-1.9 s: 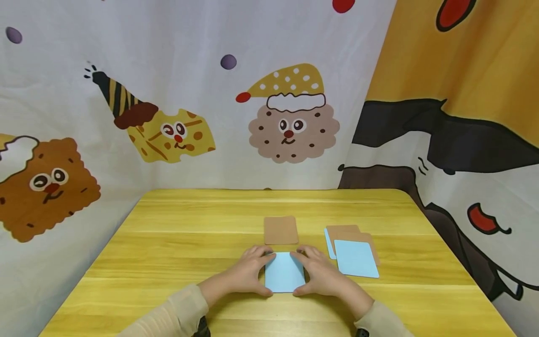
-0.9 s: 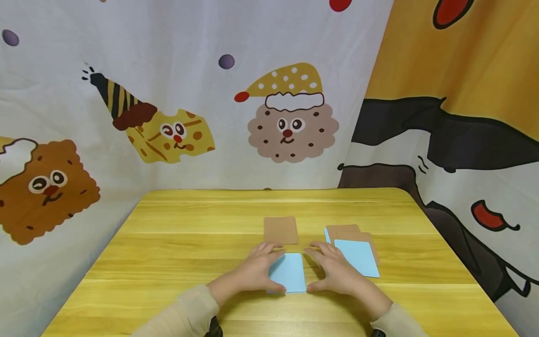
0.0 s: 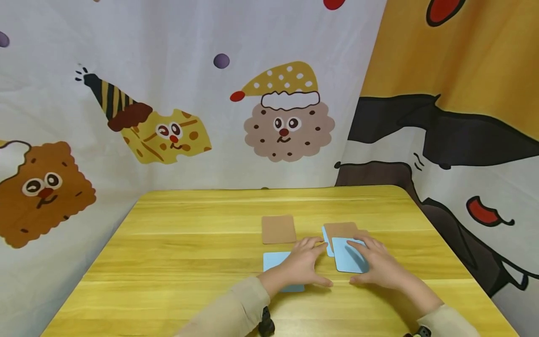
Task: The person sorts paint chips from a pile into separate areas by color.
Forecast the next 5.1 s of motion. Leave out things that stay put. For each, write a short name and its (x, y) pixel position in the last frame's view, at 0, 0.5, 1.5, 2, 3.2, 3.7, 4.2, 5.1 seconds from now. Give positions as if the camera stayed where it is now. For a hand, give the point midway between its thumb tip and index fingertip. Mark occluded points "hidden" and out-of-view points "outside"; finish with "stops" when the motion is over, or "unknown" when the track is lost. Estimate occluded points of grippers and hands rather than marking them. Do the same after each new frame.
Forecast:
light blue square paint chip: (352, 256) (354, 255) (355, 256) (352, 256) (306, 260) (291, 265) (283, 269) (283, 271)
left hand: (333, 264) (344, 258) (347, 257) (343, 258) (297, 263) (282, 269) (275, 274) (275, 272)
right hand: (350, 262) (359, 258) (362, 258) (359, 260) (314, 263) (298, 269) (291, 273) (292, 272)

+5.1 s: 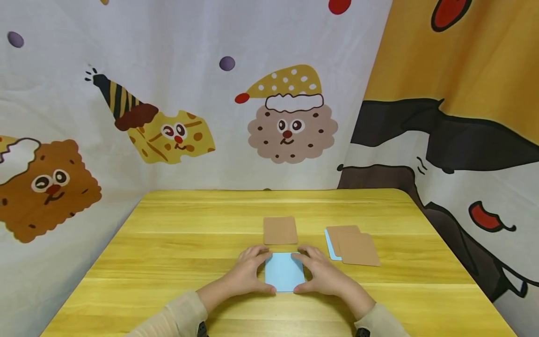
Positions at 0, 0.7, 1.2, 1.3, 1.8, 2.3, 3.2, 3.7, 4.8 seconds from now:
brown square paint chip: (359, 249) (359, 249) (359, 249) (359, 249) (359, 249) (360, 249) (357, 251) (349, 251) (305, 242)
left hand: (276, 273) (305, 265) (332, 260) (337, 259) (349, 252) (352, 249) (351, 252) (342, 253) (297, 244)
right hand: (294, 273) (324, 264) (348, 258) (351, 257) (364, 253) (368, 251) (366, 254) (358, 254) (314, 245)

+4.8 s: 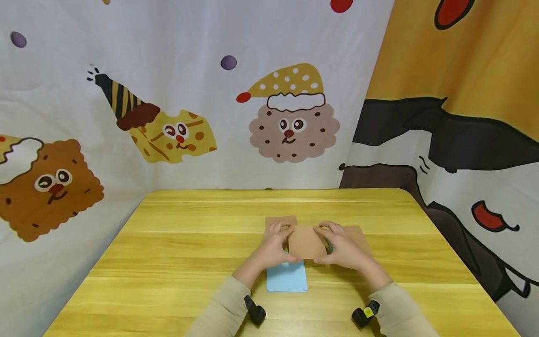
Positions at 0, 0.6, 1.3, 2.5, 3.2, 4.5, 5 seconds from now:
brown square paint chip: (307, 242) (288, 234) (280, 231) stops
left hand: (299, 243) (281, 235) (274, 232) (286, 237) (321, 250) (345, 244) (345, 245)
right hand: (315, 244) (296, 236) (287, 232) (309, 242) (338, 249) (362, 244) (361, 245)

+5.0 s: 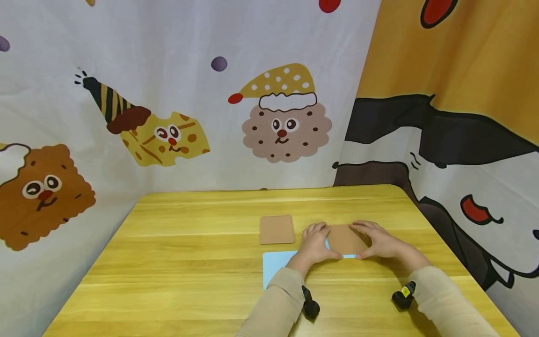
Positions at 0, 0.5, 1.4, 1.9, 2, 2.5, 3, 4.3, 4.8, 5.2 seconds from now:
brown square paint chip: (346, 240) (346, 242) (345, 243) (345, 244) (345, 244) (346, 244) (348, 245) (322, 248) (302, 254) (293, 261)
left hand: (339, 242) (340, 243) (340, 244) (340, 244) (340, 243) (341, 245) (342, 247) (316, 250) (297, 255) (289, 263)
right hand: (355, 242) (354, 242) (354, 243) (355, 244) (355, 245) (355, 244) (355, 245) (329, 248) (313, 255) (304, 262)

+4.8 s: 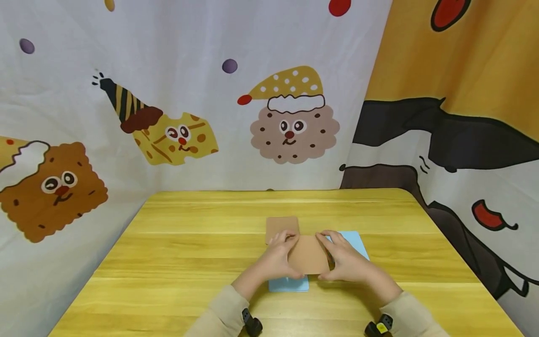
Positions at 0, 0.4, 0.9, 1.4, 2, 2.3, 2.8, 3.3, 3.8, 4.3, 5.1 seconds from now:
brown square paint chip: (308, 255) (299, 262) (290, 269) (283, 260) (280, 240) (280, 232) stops
left hand: (303, 256) (294, 263) (286, 270) (279, 261) (276, 241) (276, 234) (278, 234) (283, 233) (303, 242) (330, 247) (341, 247)
right hand: (319, 256) (309, 263) (299, 271) (292, 261) (288, 241) (288, 234) (289, 233) (298, 238) (323, 244) (347, 247) (356, 247)

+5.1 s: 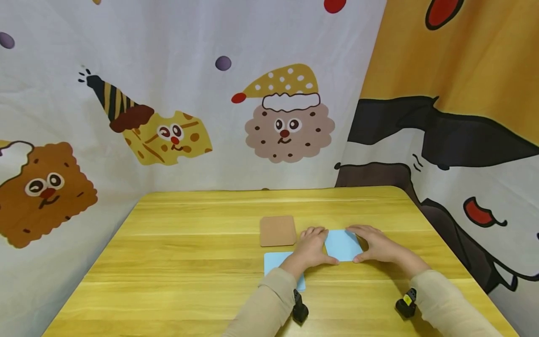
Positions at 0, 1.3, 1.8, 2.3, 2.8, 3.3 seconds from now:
light blue square paint chip: (344, 245) (337, 248) (320, 255) (301, 264) (286, 270) (281, 273)
left hand: (336, 246) (330, 250) (312, 256) (294, 266) (281, 272) (275, 275)
right hand: (351, 246) (344, 250) (327, 256) (309, 266) (295, 271) (291, 275)

